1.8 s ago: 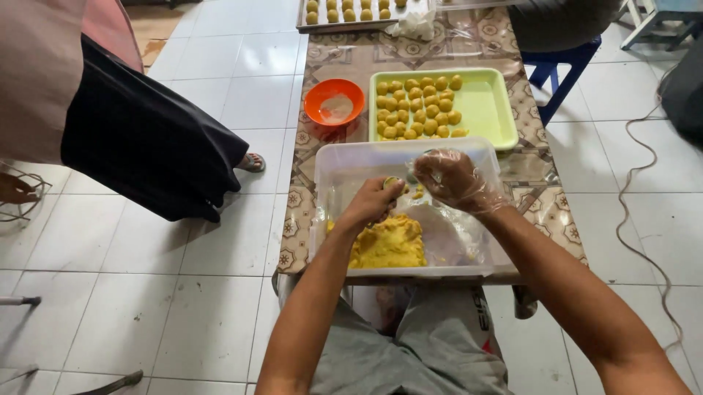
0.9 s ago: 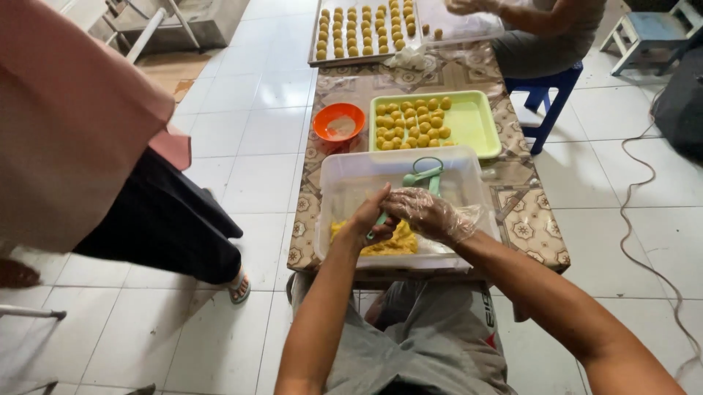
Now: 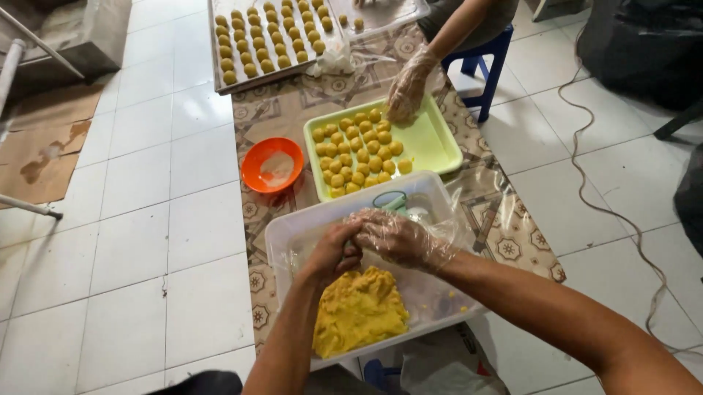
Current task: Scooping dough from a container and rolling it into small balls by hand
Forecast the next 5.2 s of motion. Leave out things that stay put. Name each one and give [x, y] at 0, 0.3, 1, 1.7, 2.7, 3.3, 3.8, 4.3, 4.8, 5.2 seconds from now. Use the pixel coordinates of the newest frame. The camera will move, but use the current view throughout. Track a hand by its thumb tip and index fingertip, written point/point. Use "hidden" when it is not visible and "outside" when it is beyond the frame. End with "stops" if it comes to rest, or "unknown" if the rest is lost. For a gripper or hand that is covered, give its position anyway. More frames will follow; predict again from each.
left hand: [362, 216]/[358, 230] [365, 219]/[360, 227] [362, 222]/[367, 228] [360, 221]/[360, 239] [347, 232]/[339, 239] [347, 237]/[345, 244] [346, 237]/[343, 248] [340, 228]/[340, 244] [322, 225]/[339, 241] [326, 233]/[333, 248]
right hand: [362, 234]/[350, 234] [360, 238]/[348, 232] [359, 239]/[342, 242] [355, 240]/[348, 243] [368, 247]/[346, 240] [364, 258]/[350, 253] [358, 265]/[342, 262] [358, 253]/[340, 253] [357, 252]/[331, 251] [365, 254]/[338, 241]

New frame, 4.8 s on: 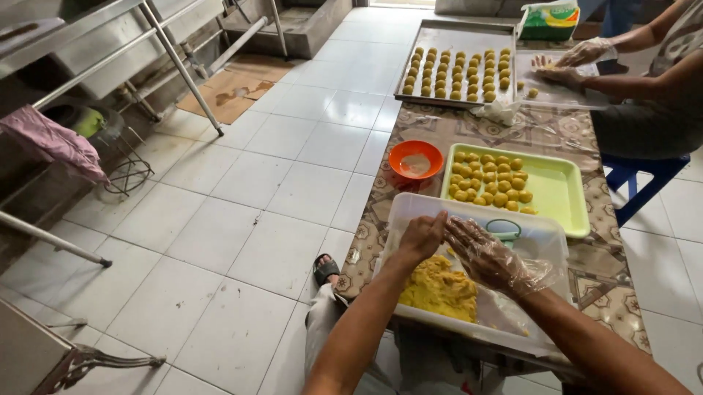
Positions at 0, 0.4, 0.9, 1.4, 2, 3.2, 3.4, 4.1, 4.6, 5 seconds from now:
mint green measuring spoon: hidden hidden hidden hidden [452, 236] [441, 207] [441, 207] [454, 233] [436, 249] [426, 250]
left hand: [446, 214]/[447, 237] [451, 218]/[441, 238] [448, 219]/[432, 242] [456, 225]/[440, 247] [465, 240]/[445, 247] [458, 204]/[445, 224] [456, 207]/[438, 223] [471, 235]/[470, 239] [448, 253]/[433, 255] [432, 253]/[427, 257]
right hand: [458, 252]/[443, 237] [458, 263]/[444, 238] [451, 268]/[438, 236] [459, 256]/[447, 229] [461, 250]/[459, 231] [452, 259]/[456, 260] [458, 252]/[461, 250] [476, 232]/[467, 227] [455, 237]/[441, 237] [449, 242]/[435, 239]

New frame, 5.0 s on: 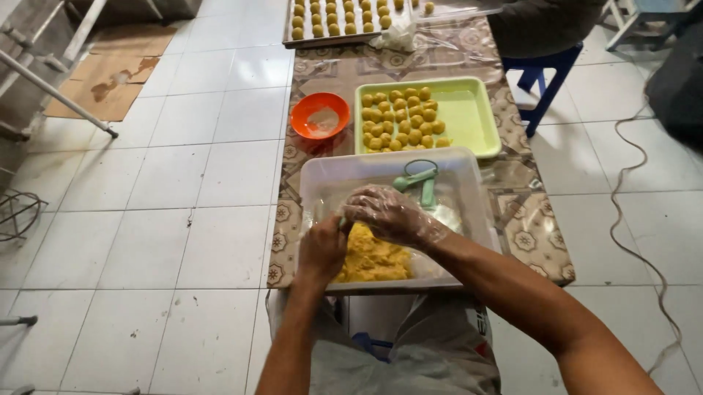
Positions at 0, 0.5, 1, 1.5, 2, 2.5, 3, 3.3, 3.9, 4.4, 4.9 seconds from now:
mint green measuring spoon: [343, 222] [342, 220] [346, 221] [339, 221] [331, 235] [329, 228] [325, 233] [324, 232] [326, 228] [317, 226] [327, 226]
left hand: [349, 225]/[347, 228] [353, 216]/[343, 230] [353, 218]/[344, 229] [361, 219]/[367, 228] [344, 228]/[352, 225] [330, 220]/[343, 206] [333, 231]/[351, 225] [332, 229]/[354, 224] [331, 221]/[354, 225] [322, 222]/[334, 212] [337, 221]/[346, 214]
right hand: [359, 209]/[344, 212] [364, 208]/[346, 210] [364, 210]/[349, 207] [357, 210]/[346, 203] [350, 224]/[331, 218] [345, 220]/[343, 193] [333, 229]/[325, 223] [341, 230]/[329, 220] [340, 243]/[334, 222] [332, 236]/[329, 204] [348, 231]/[345, 212]

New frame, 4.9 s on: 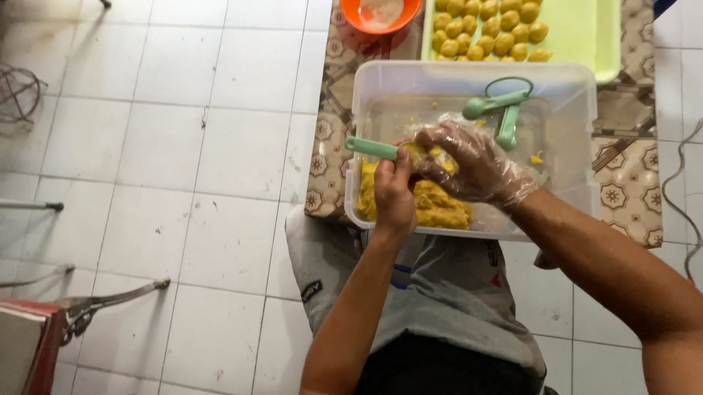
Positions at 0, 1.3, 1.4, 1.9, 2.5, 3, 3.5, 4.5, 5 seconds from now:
small portion of yellow dough: [413, 154] hidden hidden [427, 167] [417, 156] hidden hidden hidden hidden
left hand: [401, 147]/[411, 139] [402, 150]/[411, 143] [403, 151]/[412, 146] [407, 153]/[415, 150] [401, 144]/[412, 129] [386, 142]/[409, 136] [386, 145]/[411, 148] [399, 124]/[422, 142] [397, 137]/[411, 159]
right hand: [419, 164]/[418, 139] [435, 147]/[423, 140] [430, 149]/[417, 140] [440, 141]/[428, 146] [438, 126]/[441, 100] [420, 162]/[406, 150] [417, 174]/[396, 167] [425, 152]/[411, 159] [424, 150]/[432, 161]

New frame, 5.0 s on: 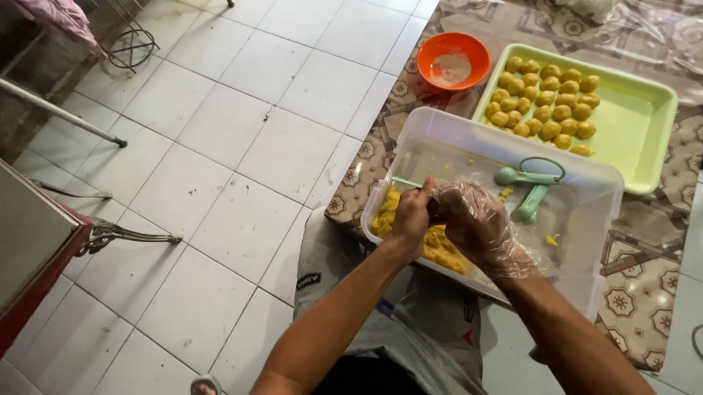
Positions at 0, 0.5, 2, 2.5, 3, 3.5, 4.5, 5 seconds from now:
mint green measuring spoon: [414, 184] [417, 176] [434, 187] [426, 184] [430, 184] [434, 188] [428, 180] [436, 134]
small portion of yellow dough: hidden hidden [471, 192] [476, 156] [493, 162] [502, 163] [526, 182] [540, 194]
left hand: [430, 181]/[436, 204] [432, 173]/[450, 198] [438, 180]/[455, 203] [426, 175]/[457, 195] [429, 176]/[459, 194] [434, 178]/[462, 197] [439, 187]/[449, 177] [445, 156]/[451, 151]
right hand: [448, 194]/[452, 207] [441, 190]/[443, 200] [451, 208]/[458, 186] [477, 179]/[490, 142] [484, 178]/[491, 150] [501, 162]/[507, 155] [560, 145]/[550, 178] [570, 155]/[545, 180]

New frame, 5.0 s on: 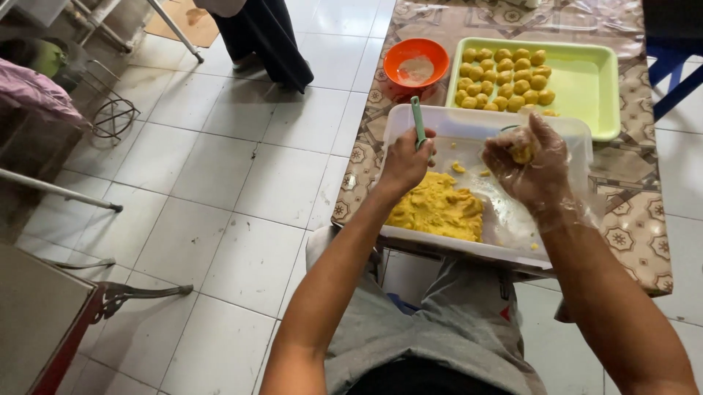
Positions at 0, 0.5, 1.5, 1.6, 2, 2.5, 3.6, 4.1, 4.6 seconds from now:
mint green measuring spoon: [418, 124] [443, 129] [436, 149] [435, 148] [439, 155] [440, 154] [444, 139] [444, 140] [457, 128]
small portion of yellow dough: [521, 153] [544, 120] [480, 140] [479, 139] [468, 151] hidden hidden hidden hidden
left hand: [431, 141]/[435, 136] [423, 143]/[427, 135] [430, 139]/[422, 143] [429, 139]/[422, 143] [430, 138]/[426, 145] [428, 143]/[420, 151] [437, 131]/[425, 141] [423, 129]/[428, 129] [432, 156]/[401, 112]
right hand: [537, 114]/[522, 140] [552, 97]/[532, 114] [468, 150]/[472, 129] [465, 150]/[471, 128] [453, 154]/[458, 144] [437, 176]/[452, 165] [448, 160]/[463, 168] [450, 157]/[465, 163] [459, 145]/[477, 156]

